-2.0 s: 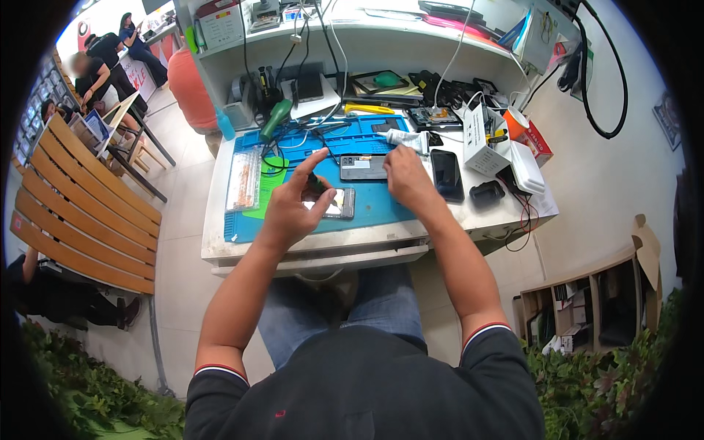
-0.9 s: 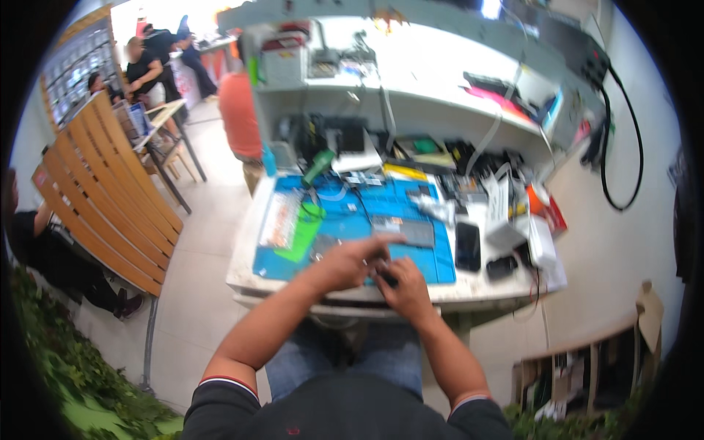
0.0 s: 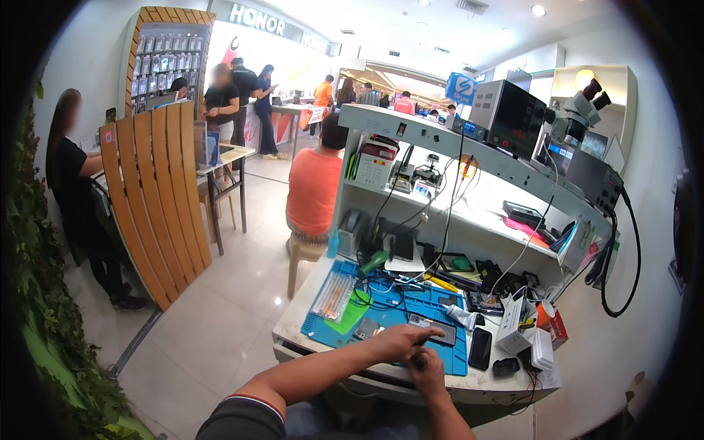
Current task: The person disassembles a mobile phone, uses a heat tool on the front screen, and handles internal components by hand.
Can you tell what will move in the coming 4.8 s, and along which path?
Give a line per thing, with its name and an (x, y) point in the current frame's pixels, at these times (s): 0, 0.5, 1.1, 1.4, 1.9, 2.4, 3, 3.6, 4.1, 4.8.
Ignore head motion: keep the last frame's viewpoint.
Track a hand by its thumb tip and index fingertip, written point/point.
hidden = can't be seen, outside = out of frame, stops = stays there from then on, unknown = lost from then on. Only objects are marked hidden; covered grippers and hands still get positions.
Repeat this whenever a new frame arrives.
black and green precision screwdriver: (419, 349) (417, 345) (418, 347) (421, 348) (398, 321) (394, 321) (386, 314) (398, 313) (401, 315) (409, 314)
left hand: (422, 351)/(444, 331) (425, 347)/(443, 326) (421, 352)/(444, 330) (424, 350)/(448, 327) (405, 332)/(414, 299) (404, 334)/(408, 300) (399, 325)/(401, 291) (408, 325)/(407, 290) (408, 326)/(411, 295) (413, 323)/(424, 299)
right hand: (406, 361)/(411, 357) (406, 358)/(409, 351) (406, 359)/(407, 353) (407, 361)/(409, 354) (401, 360)/(402, 357) (449, 336)/(449, 326) (431, 400)/(447, 393) (438, 365)/(439, 345) (395, 362)/(415, 323) (397, 362)/(416, 322)

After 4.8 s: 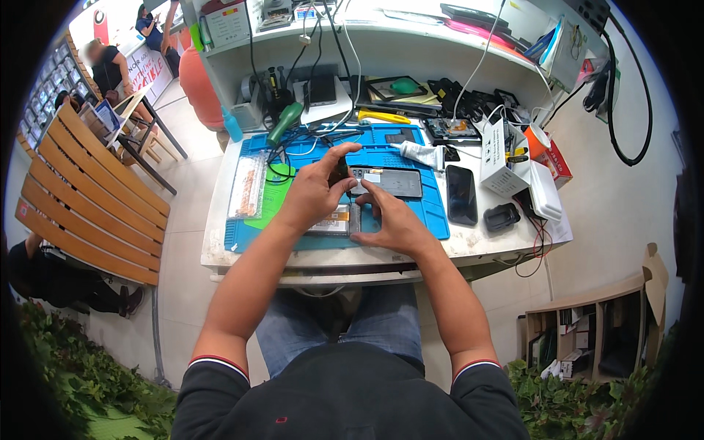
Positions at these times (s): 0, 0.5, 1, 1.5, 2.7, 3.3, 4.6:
black and green precision screwdriver: (343, 173) (349, 179) (350, 171) (348, 175) (320, 170) (330, 193) (352, 201)
left hand: (354, 184)/(356, 147) (361, 191)/(365, 158) (369, 184)/(367, 152) (363, 189)/(364, 153) (339, 180)/(323, 137) (348, 204)/(337, 161) (364, 204)/(376, 167)
right hand: (355, 239)/(362, 179) (355, 239)/(363, 178) (368, 206)/(363, 200) (366, 207)/(362, 203) (355, 204)/(355, 200) (373, 189)/(378, 186) (355, 222)/(358, 214)

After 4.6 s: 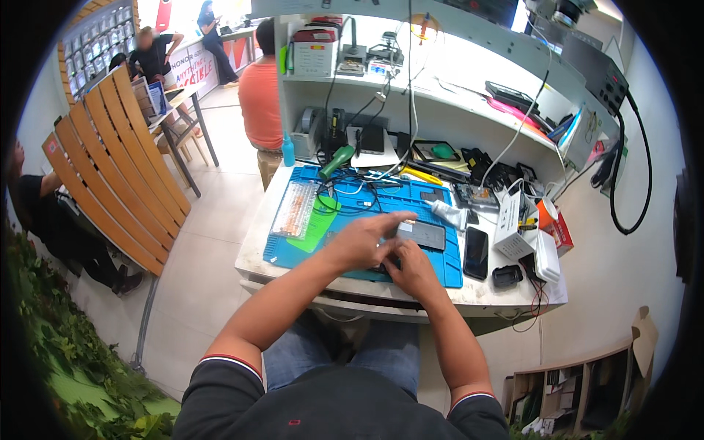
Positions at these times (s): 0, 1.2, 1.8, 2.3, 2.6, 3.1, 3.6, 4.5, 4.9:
black and green precision screwdriver: (389, 242) (402, 246) (398, 244) (354, 209) (364, 221) (381, 230) (385, 231) (394, 233) (398, 237)
left hand: (399, 246)/(415, 217) (412, 246)/(427, 215) (405, 241)/(421, 206) (365, 218)/(363, 179) (377, 232)/(375, 191) (391, 242)/(395, 201) (393, 245)/(402, 208) (399, 244)/(416, 219) (398, 250)/(416, 222)
right hand: (384, 261)/(388, 255) (396, 257)/(397, 249) (394, 258)/(397, 252) (388, 263)/(388, 259) (430, 229)/(433, 227) (410, 265)/(404, 253) (406, 267)/(403, 259) (400, 266)/(396, 260) (399, 268)/(394, 261)

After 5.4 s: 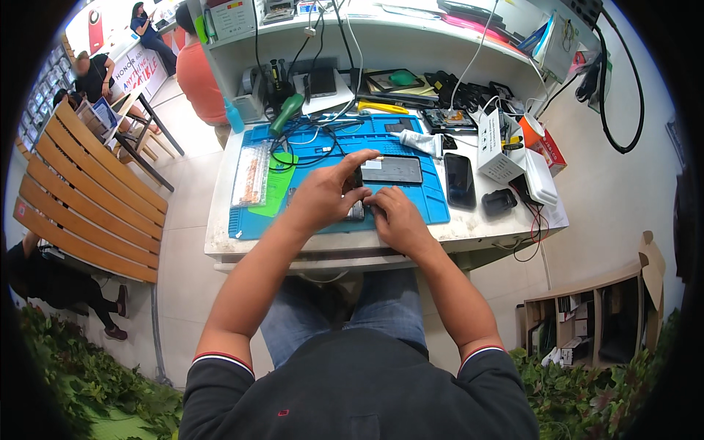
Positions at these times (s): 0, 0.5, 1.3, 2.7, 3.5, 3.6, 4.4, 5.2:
black and green precision screwdriver: (357, 179) (346, 178) (346, 173) (362, 171) (362, 175) (361, 173) (332, 157) (343, 165)
left hand: (368, 197)/(377, 150) (363, 194)/(353, 142) (365, 187)/(356, 139) (371, 181)/(378, 151) (370, 186)/(377, 152) (369, 186)/(376, 152) (350, 170)/(337, 130) (357, 175)/(350, 137)
right hand: (375, 211)/(369, 203) (367, 211)/(367, 203) (387, 193)/(382, 184) (380, 207)/(372, 199) (377, 205)/(371, 198) (377, 205)/(371, 198) (364, 200)/(365, 197) (395, 184)/(388, 172)

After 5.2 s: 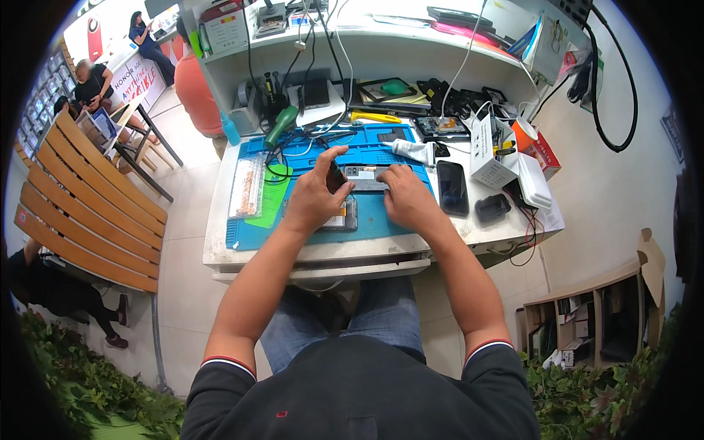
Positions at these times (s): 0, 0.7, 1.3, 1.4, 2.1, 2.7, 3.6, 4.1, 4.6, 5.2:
black and green precision screwdriver: (336, 176) (340, 174) (350, 172) (355, 171) (353, 166) (354, 175) (298, 176) (269, 172) (248, 169) (283, 185)
opened smartphone with exposed battery: (333, 217) (333, 217) (333, 217) (333, 217) (333, 217) (333, 217) (333, 217) (333, 217) (333, 217) (310, 216)
left hand: (350, 185)/(342, 148) (353, 188)/(353, 148) (362, 184)/(367, 153) (369, 183)/(373, 152) (364, 176)/(372, 143) (359, 188)/(373, 149) (321, 189)/(300, 145) (290, 181)/(258, 142) (267, 172)/(235, 139) (285, 203)/(284, 172)
right hand: (388, 192)/(381, 182) (369, 209)/(360, 201) (353, 202)/(359, 198) (352, 201)/(358, 198) (358, 199)/(360, 194) (367, 199)/(360, 193) (358, 198)/(360, 197) (361, 194)/(368, 187) (379, 177)/(390, 172) (351, 233)/(359, 198)

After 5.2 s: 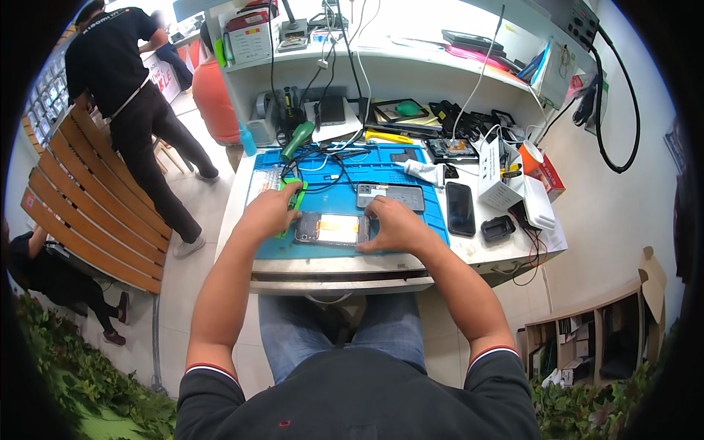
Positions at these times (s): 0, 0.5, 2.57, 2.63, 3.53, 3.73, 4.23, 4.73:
opened smartphone with exposed battery: (331, 229) (339, 226) (335, 208) (336, 208) (339, 204) (341, 202) (335, 202) (319, 216)
small black phone speaker module: hidden hidden hidden hidden (354, 192) (357, 191) (359, 187) (408, 196)
left hand: (298, 216)/(299, 186) (330, 256)/(340, 200) (349, 231)/(338, 183) (349, 231)/(338, 181) (344, 225)/(333, 176) (344, 223)/(330, 177) (346, 222)/(329, 178) (315, 205)/(329, 195)
right hand: (361, 248)/(370, 215) (360, 247)/(372, 208) (360, 191)/(355, 182) (361, 191)/(355, 183) (362, 200)/(355, 190) (363, 198)/(356, 188) (373, 196)/(366, 190) (419, 192)/(420, 193)

